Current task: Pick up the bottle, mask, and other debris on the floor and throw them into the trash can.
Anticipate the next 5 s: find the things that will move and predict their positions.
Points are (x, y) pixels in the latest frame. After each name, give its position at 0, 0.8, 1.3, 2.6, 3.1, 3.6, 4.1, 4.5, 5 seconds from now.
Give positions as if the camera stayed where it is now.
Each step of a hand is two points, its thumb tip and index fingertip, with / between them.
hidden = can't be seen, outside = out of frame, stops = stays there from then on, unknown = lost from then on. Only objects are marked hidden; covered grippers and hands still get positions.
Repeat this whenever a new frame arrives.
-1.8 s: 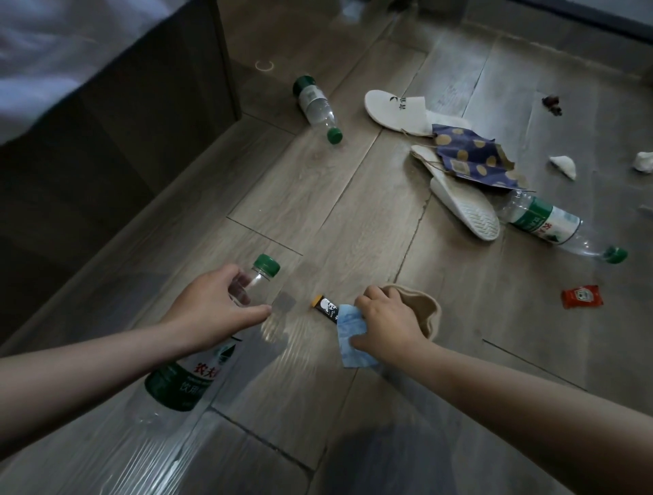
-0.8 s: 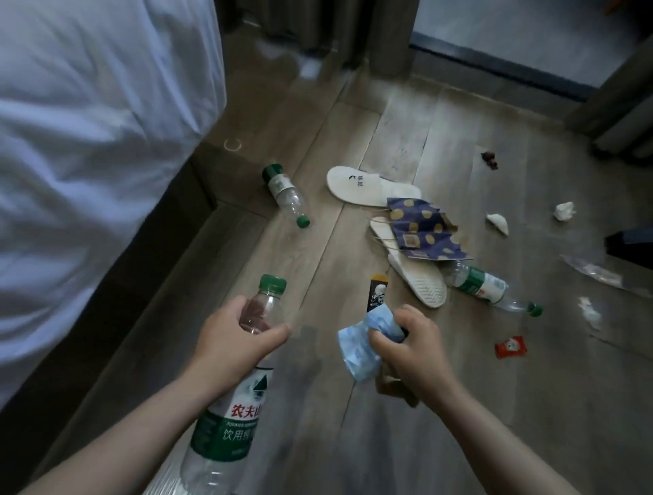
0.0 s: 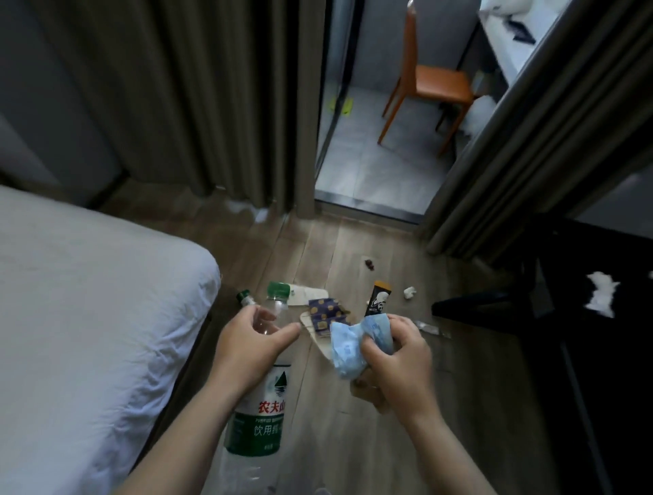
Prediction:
left hand: (300, 325)/(278, 324) outside unknown

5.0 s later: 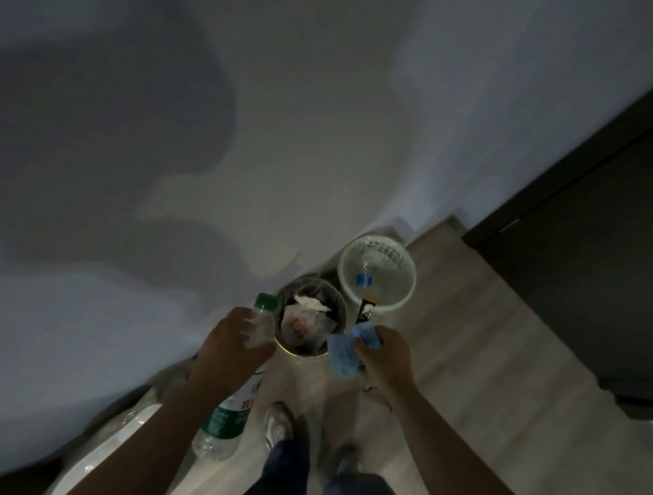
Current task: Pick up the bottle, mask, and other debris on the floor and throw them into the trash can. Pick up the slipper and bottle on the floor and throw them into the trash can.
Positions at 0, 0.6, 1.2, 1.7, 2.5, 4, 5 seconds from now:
clear water bottle with green cap and label: (238, 386) (267, 340) (293, 332) (378, 275) (428, 262) hidden hidden
blue mask with black sachet and brown scrap: (353, 348) (320, 315) (320, 300) (320, 300) (320, 300) hidden hidden
left hand: (275, 345)/(260, 318) (284, 327)/(272, 307) (304, 315)/(290, 298) (379, 267)/(359, 255) (400, 293)/(391, 285) unknown
right hand: (358, 340)/(362, 350) (322, 311)/(328, 311) (350, 322)/(352, 313) (416, 325)/(417, 315) (459, 315)/(457, 298) unknown

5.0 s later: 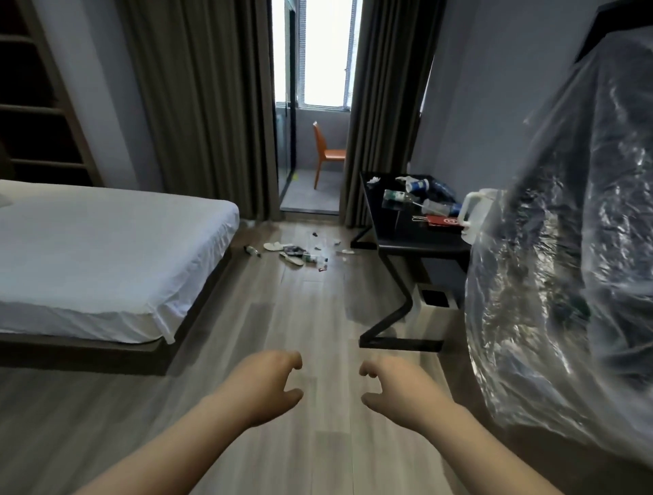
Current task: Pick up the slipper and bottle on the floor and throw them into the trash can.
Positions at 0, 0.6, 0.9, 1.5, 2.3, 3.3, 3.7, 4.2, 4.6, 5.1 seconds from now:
left hand: (306, 386)/(303, 359) (302, 252)/(302, 244) (310, 222)/(309, 217) (296, 186)/(297, 184) (311, 172)/(310, 172) (305, 191)/(305, 192) (302, 227)/(299, 228) (295, 248)/(293, 248) (293, 253)/(289, 254) (292, 251)/(290, 255)
right hand: (361, 389)/(356, 363) (337, 259)/(338, 254) (340, 221)/(340, 217) (319, 192)/(321, 191) (331, 178)/(332, 179) (324, 190)/(326, 192) (319, 224)/(320, 224) (310, 252)/(310, 250) (312, 256)/(313, 252) (310, 260)/(312, 255)

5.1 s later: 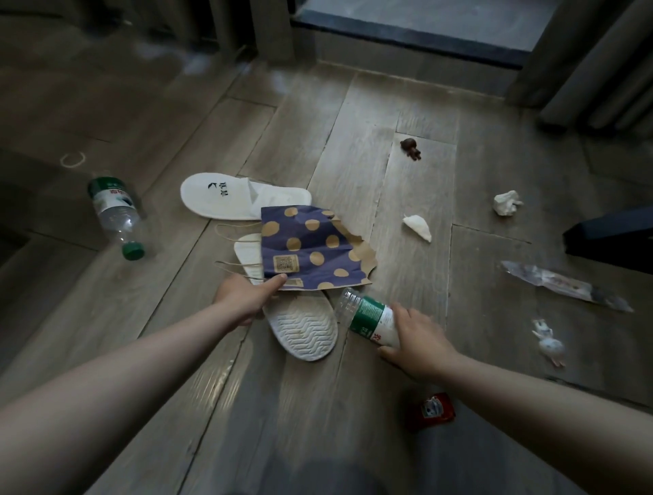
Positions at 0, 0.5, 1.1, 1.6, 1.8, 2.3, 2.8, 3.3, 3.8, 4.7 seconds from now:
clear water bottle with green cap and label: (386, 326) (386, 324) (417, 289) (499, 242) outside hidden hidden hidden hidden hidden
white slipper with purple polka-dot paper bag: (304, 267) (306, 267) (299, 244) (328, 201) (341, 88) hidden hidden hidden hidden hidden
left hand: (286, 274)/(269, 294) (294, 284)/(275, 281) (289, 252)/(272, 239) (313, 191)/(295, 165) (321, 3)/outside unknown
right hand: (376, 344)/(388, 299) (378, 338)/(389, 302) (402, 294)/(413, 269) (494, 216)/(513, 187) outside unknown

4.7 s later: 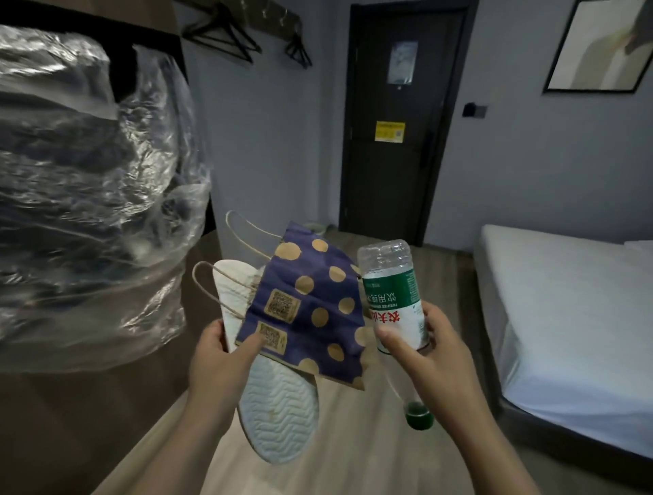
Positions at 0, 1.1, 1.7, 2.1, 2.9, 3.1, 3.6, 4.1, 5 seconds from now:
clear water bottle with green cap and label: (398, 329) (353, 215) (354, 194) (347, 189) (338, 174) (331, 172) (316, 177) (312, 196) (295, 210)
white slipper with purple polka-dot paper bag: (294, 332) (301, 228) (311, 207) (306, 192) (306, 178) (300, 175) (291, 181) (291, 191) (291, 205)
left hand: (267, 337)/(257, 322) (291, 223)/(285, 220) (301, 204)/(297, 201) (299, 188)/(295, 189) (301, 175)/(297, 176) (295, 173)/(292, 175) (286, 179)/(283, 179) (290, 191)/(286, 191) (289, 205)/(285, 205)
right hand: (380, 335)/(398, 311) (348, 209)/(353, 211) (350, 188)/(360, 192) (342, 187)/(349, 187) (335, 171)/(337, 173) (328, 170)/(331, 173) (313, 176)/(319, 179) (310, 194)/(314, 198) (306, 209)/(306, 211)

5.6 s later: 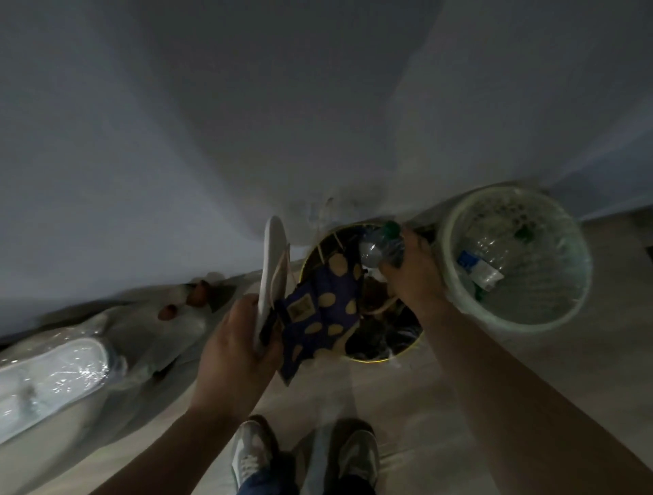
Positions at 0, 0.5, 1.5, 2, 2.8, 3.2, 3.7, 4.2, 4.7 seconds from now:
clear water bottle with green cap and label: (379, 248) (369, 259) (415, 295) (532, 271) (471, 243) stops
white slipper with purple polka-dot paper bag: (304, 311) (293, 316) (304, 336) (388, 326) (389, 285) (369, 286) (372, 287) (375, 287) (350, 290)
left hand: (283, 329)/(272, 311) (268, 322)/(256, 307) (288, 330)/(274, 315) (360, 304)/(346, 287) (367, 280)/(354, 272) (347, 284)/(327, 268) (347, 297)/(307, 260) (355, 295)/(354, 271) (358, 311)/(348, 293)
right hand: (379, 263)/(400, 227) (375, 256)/(389, 236) (447, 303)/(457, 294) (630, 302)/outside (507, 340)/(521, 311) (472, 346)/(485, 320) (467, 351)/(478, 327) (458, 348)/(470, 322) (444, 343)/(455, 324)

